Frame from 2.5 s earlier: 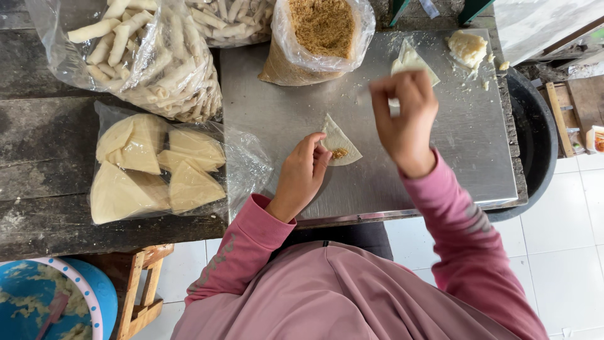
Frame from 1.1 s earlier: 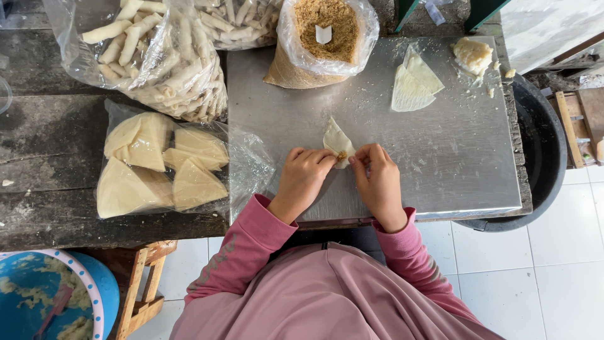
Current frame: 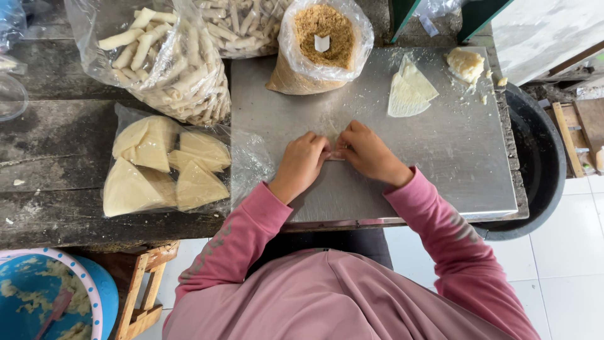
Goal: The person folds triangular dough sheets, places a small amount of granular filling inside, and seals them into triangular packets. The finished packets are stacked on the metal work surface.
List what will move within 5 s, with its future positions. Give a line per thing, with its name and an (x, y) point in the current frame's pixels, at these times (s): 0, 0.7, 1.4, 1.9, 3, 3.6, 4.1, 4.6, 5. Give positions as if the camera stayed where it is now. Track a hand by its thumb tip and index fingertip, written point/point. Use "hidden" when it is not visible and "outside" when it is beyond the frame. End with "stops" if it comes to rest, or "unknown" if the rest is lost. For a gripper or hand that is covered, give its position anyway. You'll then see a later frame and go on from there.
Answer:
thin pale dough wrapper: (333, 149) (333, 147) (332, 138) (332, 137) (317, 95) (118, 23) stops
thin pale dough wrapper: (412, 89) (412, 89) (412, 89) (412, 89) (401, 77) (375, 94) (355, 107) (342, 121) (342, 134)
left hand: (330, 152)/(326, 150) (331, 150)/(326, 148) (328, 138)/(323, 138) (327, 140)/(324, 140) (314, 100)/(303, 98) (278, 78)/(267, 64) (347, 128)/(345, 120) (315, 121)/(313, 112) (323, 131)/(313, 132)
right hand: (336, 152)/(341, 147) (338, 154)/(342, 147) (339, 138)/(341, 134) (338, 142)/(339, 135) (389, 111)/(398, 94) (396, 79)/(396, 78) (386, 90)/(380, 91) (328, 153)/(328, 145) (350, 89)/(348, 87)

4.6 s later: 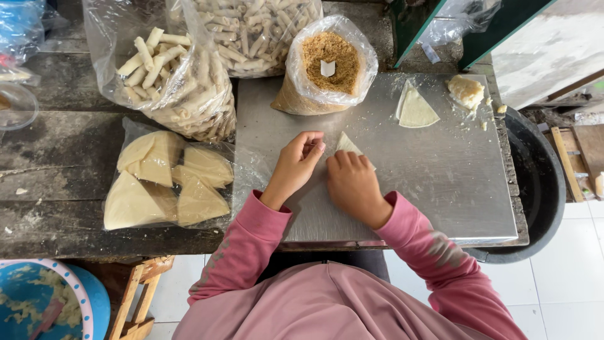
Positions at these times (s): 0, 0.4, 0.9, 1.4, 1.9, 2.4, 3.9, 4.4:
small white plastic scoop: (327, 68) (327, 68) (330, 61) (328, 50) (314, 56) (333, 50) (348, 167) (370, 86)
thin pale dough wrapper: (349, 147) (348, 160) (348, 160) (348, 160) (347, 159) (345, 160) (344, 161) (349, 164)
left hand: (323, 145)/(321, 136) (330, 155)/(320, 155) (337, 165)/(325, 163) (335, 167)/(327, 163) (333, 162)/(330, 155) (332, 162)/(327, 158) (330, 170)/(330, 160) (336, 166)/(333, 163)
right hand: (334, 177)/(334, 169) (359, 118)/(357, 116) (327, 73)/(323, 50) (332, 41)/(333, 35) (317, 49)/(320, 48) (339, 40)/(343, 39) (355, 167)/(356, 162) (387, 84)/(395, 85)

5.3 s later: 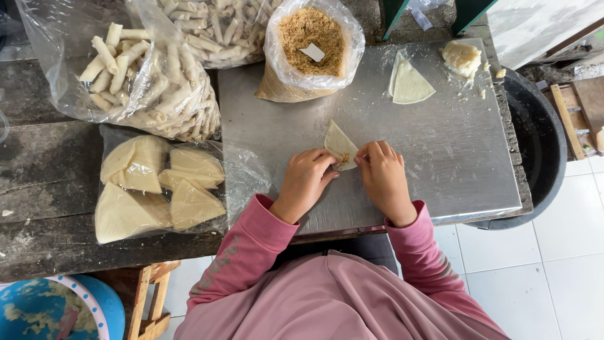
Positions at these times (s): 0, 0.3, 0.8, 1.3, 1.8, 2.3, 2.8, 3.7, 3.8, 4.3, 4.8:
thin pale dough wrapper: (341, 148) (342, 149) (337, 146) (335, 147) (335, 152) (332, 146) (334, 144) (335, 143) (335, 146) (331, 141) (338, 129)
left hand: (338, 176)/(336, 163) (336, 173)/(337, 164) (334, 172)/(334, 166) (333, 162)/(331, 162) (334, 154)/(331, 152) (336, 158)/(325, 156) (335, 153)/(327, 151) (333, 144)/(329, 142) (333, 152)/(328, 147) (322, 129)/(316, 120) (344, 144)/(336, 138)
right hand: (358, 159)/(362, 154) (362, 158)/(367, 157) (349, 166)/(349, 155) (343, 176)/(340, 162) (336, 152)/(340, 145) (337, 153)/(344, 149) (342, 148)/(344, 144) (341, 143)/(342, 138) (343, 148)/(344, 142) (335, 129)/(343, 122) (400, 81)/(408, 75)

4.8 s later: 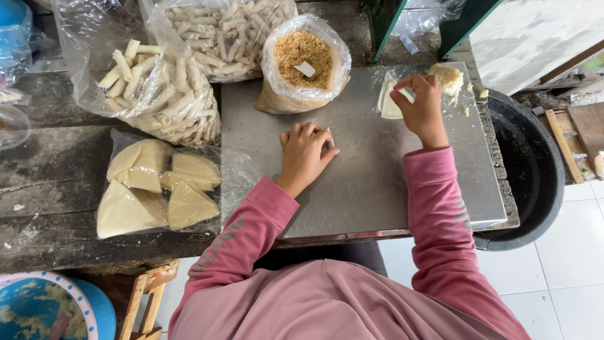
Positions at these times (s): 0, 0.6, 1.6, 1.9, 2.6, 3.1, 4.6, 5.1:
thin pale dough wrapper: (393, 100) (391, 95) (392, 94) (393, 95) (396, 89) (448, 82) (326, 165) (324, 166)
thin pale dough wrapper: hidden hidden hidden hidden hidden (422, 90) (337, 135) (337, 135)
left hand: (335, 152)/(328, 147) (320, 137)/(315, 134) (105, 36)/(76, 16) (333, 116)/(332, 109) (384, 100)/(374, 103) (401, 77)/(400, 74) (311, 179)/(315, 166) (309, 175)/(308, 166)
right hand: (388, 96)/(396, 90) (386, 116)/(394, 107) (388, 119)/(395, 108) (388, 120)/(393, 110) (398, 103)/(399, 102) (471, 70)/(470, 68) (305, 70)/(313, 64) (312, 52)/(308, 51)

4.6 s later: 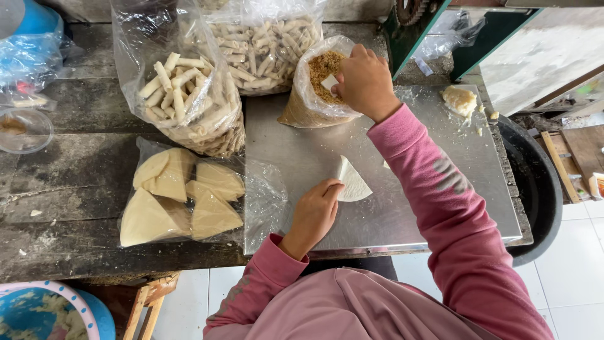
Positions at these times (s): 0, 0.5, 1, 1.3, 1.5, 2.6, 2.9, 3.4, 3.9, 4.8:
small white plastic scoop: (330, 84) (341, 83) (340, 80) (345, 85) (356, 132) (346, 88) (343, 73) (330, 84) stops
left hand: (336, 197)/(342, 184) (335, 192)/(335, 184) (333, 193)/(333, 186) (335, 194)/(333, 187) (333, 195)/(331, 185) (334, 194)/(333, 180) (336, 190)/(337, 180) (340, 193)/(340, 182) (343, 201)/(343, 195) (343, 203)/(345, 199)
right hand: (333, 89)/(342, 84) (341, 73)/(337, 72) (342, 72)/(342, 68) (351, 75)/(352, 71) (366, 124)/(364, 122) (369, 157)/(367, 160) (358, 64)/(356, 61) (368, 193)/(379, 187) (366, 194)/(374, 192) (369, 197)/(375, 197)

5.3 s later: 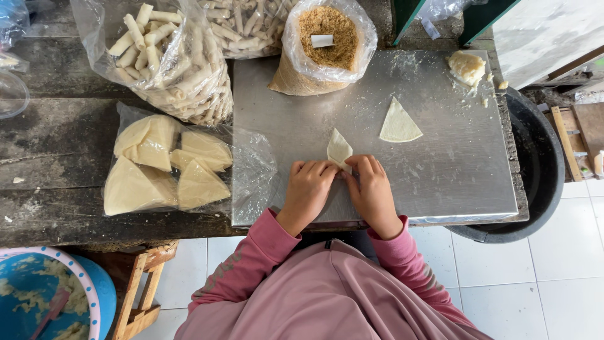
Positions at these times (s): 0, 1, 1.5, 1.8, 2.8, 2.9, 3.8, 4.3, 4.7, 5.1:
thin pale dough wrapper: (339, 153) (340, 156) (338, 150) (339, 147) (339, 152) (338, 146) (334, 139) (337, 123) outside hidden
thin pale dough wrapper: (399, 124) (399, 124) (399, 124) (399, 124) (399, 124) (399, 124) (399, 124) (390, 126) (394, 120) (387, 115)
left hand: (333, 174)/(336, 169) (338, 161)/(332, 157) (335, 154)/(329, 154) (334, 154)/(331, 153) (337, 154)/(332, 151) (336, 149)/(331, 151) (328, 131)/(322, 122) (338, 123)/(325, 122) outside (348, 132)/(341, 132)
right hand: (347, 173)/(350, 162) (345, 157)/(345, 154) (340, 156)/(349, 151) (344, 158)/(347, 152) (345, 154)/(346, 147) (346, 147)/(345, 143) (339, 130)/(346, 122) (378, 122)/(381, 118) (384, 139)/(392, 125) (378, 128)/(377, 128)

